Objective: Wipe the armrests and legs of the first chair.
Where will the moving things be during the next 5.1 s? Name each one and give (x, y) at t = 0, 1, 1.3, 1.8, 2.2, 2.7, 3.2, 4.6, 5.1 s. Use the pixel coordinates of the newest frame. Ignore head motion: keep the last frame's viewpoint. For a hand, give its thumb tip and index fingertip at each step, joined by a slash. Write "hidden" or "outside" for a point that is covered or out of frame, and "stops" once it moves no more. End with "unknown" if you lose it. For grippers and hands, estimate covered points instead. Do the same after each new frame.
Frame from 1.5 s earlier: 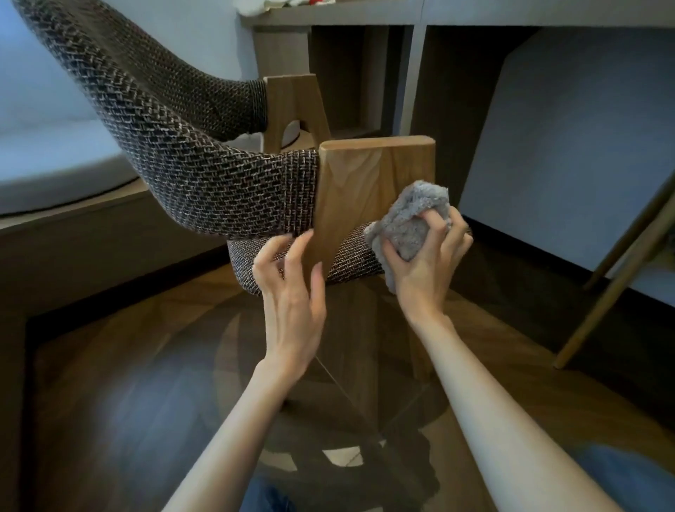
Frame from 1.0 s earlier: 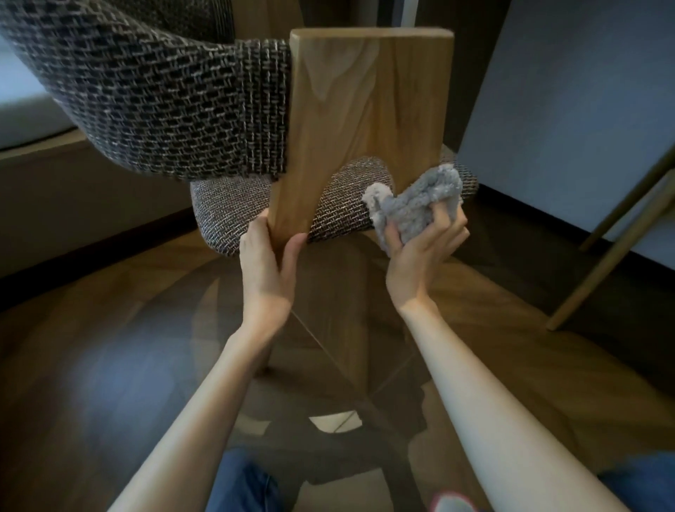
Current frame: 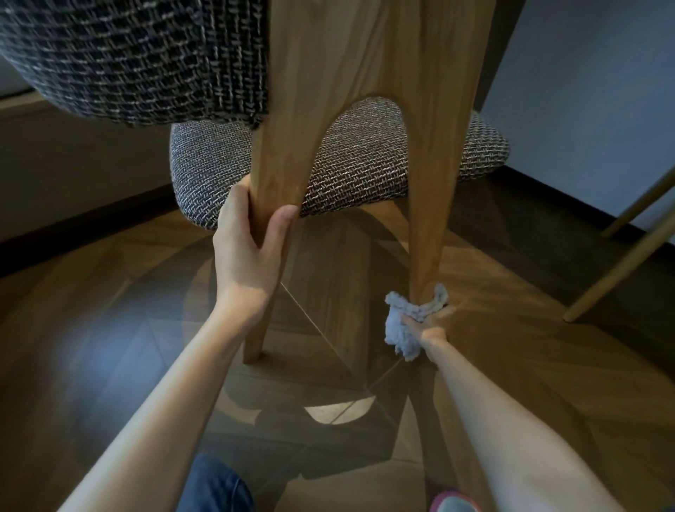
gray fluffy cleaning cloth: (407, 320) (372, 54) (292, 132) (260, 225) (232, 248) (269, 185) (280, 189) (254, 328) (269, 221)
left hand: (287, 203)/(265, 185) (273, 208)/(266, 182) (253, 235)/(246, 172) (255, 249)/(235, 200) (164, 248)/(168, 201) (194, 161)/(189, 130) (253, 171)/(235, 138) (248, 340)/(239, 311) (238, 210)/(219, 197)
right hand: (403, 314)/(435, 310) (345, 105)/(396, 12) (275, 185)/(299, 111) (291, 208)/(308, 149) (287, 207)/(303, 196) (317, 170)/(353, 154) (303, 180)/(320, 162) (266, 335)/(258, 336) (291, 196)/(312, 183)

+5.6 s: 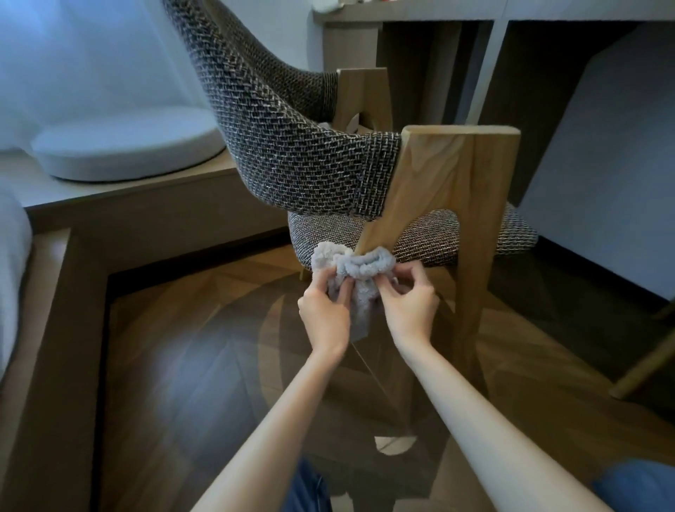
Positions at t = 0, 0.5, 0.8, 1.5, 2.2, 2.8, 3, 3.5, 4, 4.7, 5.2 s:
gray fluffy cleaning cloth: (356, 274) (355, 144) (358, 171) (309, 190) (266, 161) (223, 110) (232, 84) (272, 189) (209, 103) (259, 213) (224, 113)
left hand: (350, 276)/(343, 270) (357, 148)/(338, 117) (337, 189)/(334, 164) (288, 190)/(277, 160) (245, 163)/(239, 149) (191, 76)/(191, 77) (229, 66)/(191, 41) (247, 181)/(231, 166) (181, 75)/(164, 71) (235, 178)/(231, 182) (171, 47)/(178, 63)
right hand: (378, 273)/(389, 272) (380, 133)/(389, 122) (356, 198)/(376, 159) (327, 194)/(324, 171) (276, 156)/(273, 148) (246, 101)/(233, 59) (264, 114)/(244, 58) (291, 99)/(272, 77) (288, 97)/(275, 78) (289, 100)/(282, 93) (288, 101)/(282, 93)

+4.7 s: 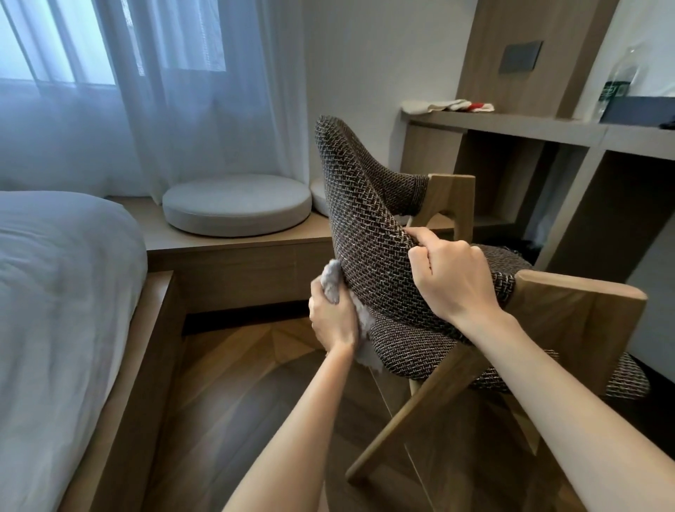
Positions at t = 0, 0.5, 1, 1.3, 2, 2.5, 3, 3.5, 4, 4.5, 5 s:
gray fluffy cleaning cloth: (352, 308) (347, 228) (357, 324) (324, 165) (346, 295) (365, 258) (378, 319) (375, 311) outside outside (239, 40)
left hand: (339, 275)/(332, 276) (322, 181)/(320, 187) (330, 285)/(330, 287) (295, 111)/(294, 121) (329, 256)/(330, 261) (332, 222)/(328, 226) (344, 277)/(341, 282) (350, 258)/(352, 257) outside outside (319, 80)/(346, 58)
right hand: (417, 239)/(403, 223) (414, 239)/(404, 223) (412, 242)/(403, 225) (413, 239)/(402, 222) (412, 242)/(404, 225) (414, 240)/(405, 224) (413, 228)/(408, 242) (410, 255)/(416, 245) (574, 64)/(507, 79) outside/(420, 14) (375, 71)/(381, 84)

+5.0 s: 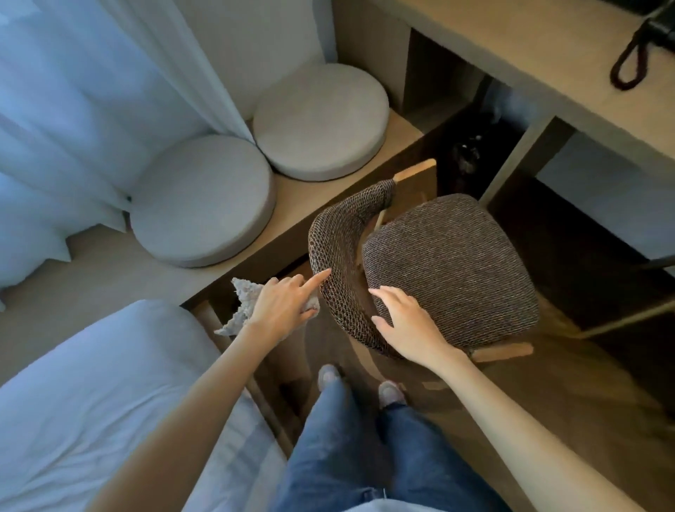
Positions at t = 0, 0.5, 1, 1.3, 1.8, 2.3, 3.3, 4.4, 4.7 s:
gray fluffy cleaning cloth: (249, 304) (263, 244) (295, 281) (299, 285) (332, 324) (323, 360) (319, 401) (430, 396) (438, 393)
woven upholstered chair with wooden arms and legs: (427, 269) (427, 269) (423, 278) (413, 278) (420, 309) (399, 334) stops
left hand: (323, 299)/(329, 257) (312, 271)/(335, 242) (317, 279)/(328, 253) (320, 278)/(326, 252) (360, 326)/(371, 296) (334, 347)/(346, 330) (310, 367)/(305, 353) (402, 367)/(426, 365) (412, 365)/(429, 359)
right hand: (373, 314)/(370, 285) (316, 297)/(344, 280) (330, 292)/(347, 289) (326, 297)/(345, 294) (379, 349)/(400, 344) (349, 381)/(362, 367) (341, 423)/(348, 426) (437, 407)/(464, 414) (433, 393)/(458, 408)

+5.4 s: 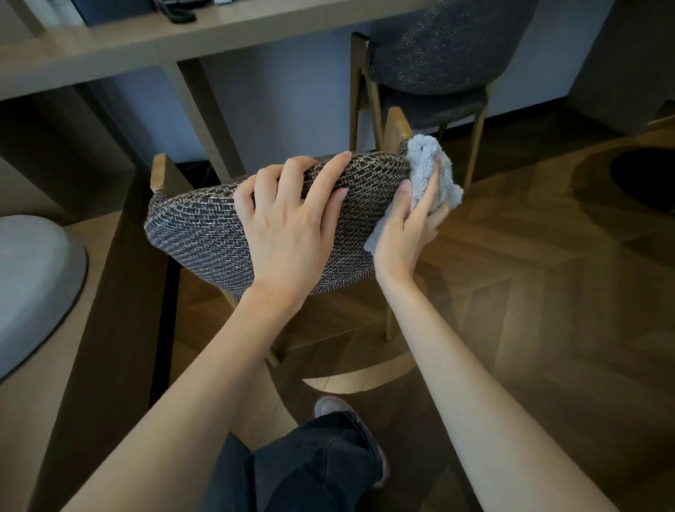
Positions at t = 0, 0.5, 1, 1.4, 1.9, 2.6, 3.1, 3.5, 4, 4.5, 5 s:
gray fluffy cleaning cloth: (424, 179) (403, 230) (400, 237) (403, 193) (397, 200) (376, 254) (373, 194) (360, 266) (346, 201) (341, 276) (317, 225)
left hand: (330, 179)/(331, 154) (330, 178)/(328, 155) (330, 179)/(331, 156) (329, 178)/(331, 155) (330, 179)/(330, 156) (331, 179)/(334, 157) (307, 191)/(326, 155) (290, 194)/(305, 158) (277, 205)/(289, 163) (260, 205)/(265, 168) (260, 203)/(268, 166)
right hand: (402, 185)/(429, 164) (425, 220)/(428, 211) (418, 230)/(422, 213) (410, 196)/(429, 172) (417, 200)/(434, 179) (392, 249)/(403, 236) (388, 197)/(407, 175) (381, 261)/(389, 254) (360, 205)/(385, 181) (350, 276)/(365, 268) (342, 225)/(364, 193)

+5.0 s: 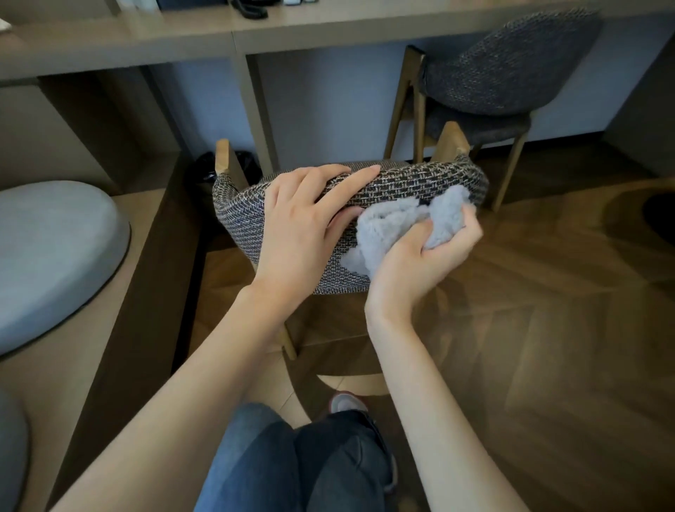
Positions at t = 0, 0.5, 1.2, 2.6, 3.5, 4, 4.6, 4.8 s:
gray fluffy cleaning cloth: (401, 224) (400, 245) (388, 237) (352, 298) (337, 285) (327, 270) (321, 303) (325, 325)
left hand: (355, 196)/(367, 162) (353, 199)/(364, 163) (348, 201)/(360, 163) (306, 203)/(319, 167) (288, 205)/(298, 170) (283, 206)/(295, 169) (277, 204)/(289, 170) (268, 218)/(277, 175)
right hand: (425, 226)/(455, 198) (394, 257)/(417, 241) (402, 241)/(427, 215) (362, 296)/(370, 280) (342, 284)/(330, 263) (326, 267)/(323, 231) (333, 296)/(309, 274) (325, 316)/(310, 287)

